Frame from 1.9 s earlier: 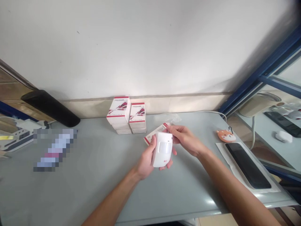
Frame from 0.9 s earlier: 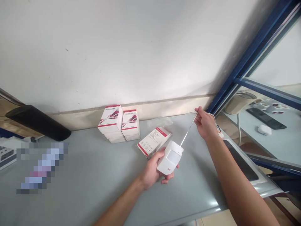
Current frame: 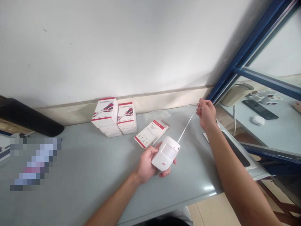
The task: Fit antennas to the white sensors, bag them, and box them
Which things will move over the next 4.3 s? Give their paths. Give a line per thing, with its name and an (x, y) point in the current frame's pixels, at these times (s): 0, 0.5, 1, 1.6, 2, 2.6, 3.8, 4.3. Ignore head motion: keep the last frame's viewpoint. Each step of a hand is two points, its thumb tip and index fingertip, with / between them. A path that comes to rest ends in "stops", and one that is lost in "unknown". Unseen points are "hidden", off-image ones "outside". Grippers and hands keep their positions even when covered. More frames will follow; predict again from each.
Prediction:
white motion sensor with antenna: (166, 154) (154, 146) (150, 143) (133, 134) (134, 133) (149, 139) (153, 148) (144, 139)
clear plastic bag: (159, 116) (159, 116) (159, 116) hidden hidden (151, 119) (150, 118) (153, 120)
left hand: (159, 147)/(173, 150) (148, 140)/(163, 143) (142, 136)/(158, 138) (126, 133)/(139, 129) (128, 133)/(139, 129) (143, 136)/(154, 126) (146, 140)/(157, 129) (137, 135)/(153, 127)
right hand: (199, 97)/(203, 104) (167, 117)/(173, 122) (163, 122)/(163, 129) (149, 114)/(148, 113) (145, 112)/(144, 108) (159, 118)/(157, 116) (160, 121)/(156, 120) (161, 119)/(156, 117)

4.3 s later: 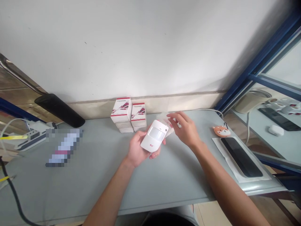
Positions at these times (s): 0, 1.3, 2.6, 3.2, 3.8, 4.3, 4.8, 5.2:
white motion sensor with antenna: (155, 136) (159, 135) (149, 133) (150, 131) (166, 150) (163, 148) (165, 152) (156, 142)
clear plastic bag: (163, 119) (159, 117) (155, 112) (155, 118) (170, 137) (164, 143) (165, 149) (158, 142)
left hand: (149, 131)/(163, 126) (160, 139)/(159, 123) (144, 130)/(150, 125) (144, 126)/(147, 123) (165, 160)/(160, 143) (164, 157)/(157, 141) (165, 163)/(161, 148) (155, 140)/(155, 133)
right hand: (171, 120)/(166, 117) (166, 123)/(167, 125) (159, 130)/(158, 128) (162, 122)/(162, 125) (170, 158)/(169, 144) (173, 157)/(170, 148) (168, 160)/(166, 152) (183, 149)/(179, 146)

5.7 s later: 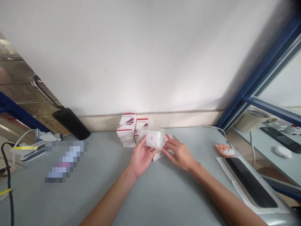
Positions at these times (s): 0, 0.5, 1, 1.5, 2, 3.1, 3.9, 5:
white motion sensor with antenna: (153, 139) (155, 144) (155, 144) (160, 145) (159, 149) (152, 154) (186, 124) (171, 131)
clear plastic bag: (153, 138) (155, 144) (156, 144) (161, 144) (159, 149) (152, 153) (185, 122) (172, 128)
left hand: (147, 135)/(150, 133) (151, 143)/(155, 135) (155, 146)/(148, 132) (158, 154)/(154, 139) (152, 141)/(154, 147) (145, 140)/(147, 156) (178, 146)/(174, 138) (173, 146)/(171, 135)
right hand: (163, 149)/(165, 151) (168, 142)/(169, 141) (165, 145)/(165, 140) (173, 140)/(177, 145) (171, 141)/(168, 146) (165, 158)/(163, 145) (189, 130)/(189, 125) (174, 141)/(180, 140)

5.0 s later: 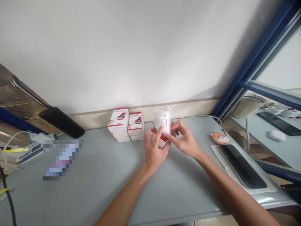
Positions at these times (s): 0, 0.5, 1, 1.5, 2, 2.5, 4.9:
white motion sensor with antenna: (163, 124) (158, 126) (156, 130) hidden hidden hidden hidden
red and white sensor box: (159, 138) (155, 135) (155, 133) (162, 136) (159, 136) (162, 136) (194, 111)
red and white sensor box: (118, 119) (118, 119) (118, 119) (118, 119) (118, 119) (118, 119) (179, 112)
stack of red and white boxes: (129, 131) (129, 131) (129, 131) (129, 131) (129, 131) (129, 131) (186, 121)
left hand: (167, 138)/(163, 128) (160, 136)/(156, 132) (162, 138)/(159, 133) (169, 140)/(160, 130) (169, 141)/(154, 131) (170, 141)/(157, 132) (176, 119)/(170, 109)
right hand: (166, 134)/(172, 133) (164, 137)/(163, 126) (164, 139)/(162, 135) (169, 132)/(173, 119) (165, 141)/(163, 132) (166, 140)/(163, 137) (196, 112)/(196, 110)

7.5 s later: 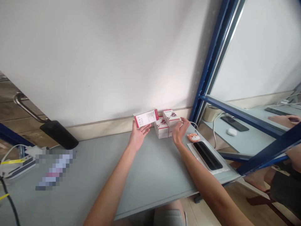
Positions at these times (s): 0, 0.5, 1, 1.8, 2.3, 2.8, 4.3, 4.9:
red and white sensor box: (146, 119) (137, 136) (138, 141) (139, 144) (138, 144) (137, 144) (135, 142) (134, 143)
left hand: (135, 119)/(144, 119) (127, 136)/(138, 138) (126, 140)/(123, 135) (141, 151)/(141, 144) (140, 152)/(137, 140) (140, 150)/(134, 138) (137, 146)/(134, 138) (137, 146)/(134, 138)
right hand: (177, 120)/(178, 117) (148, 135)/(147, 129) (144, 143)/(144, 134) (141, 147)/(140, 138) (151, 134)/(148, 144) (150, 140)/(143, 141) (161, 126)/(162, 124) (144, 144)/(141, 144)

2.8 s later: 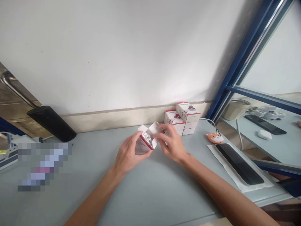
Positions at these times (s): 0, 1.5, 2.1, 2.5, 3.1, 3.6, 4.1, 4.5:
left hand: (149, 149)/(143, 133) (145, 143)/(143, 133) stops
right hand: (163, 138)/(154, 138) (176, 121)/(176, 118) (155, 141)/(151, 142) (154, 143)/(150, 145) (184, 118)/(180, 118) (160, 135)/(155, 134) (160, 137)/(154, 138) (160, 135)/(156, 136)

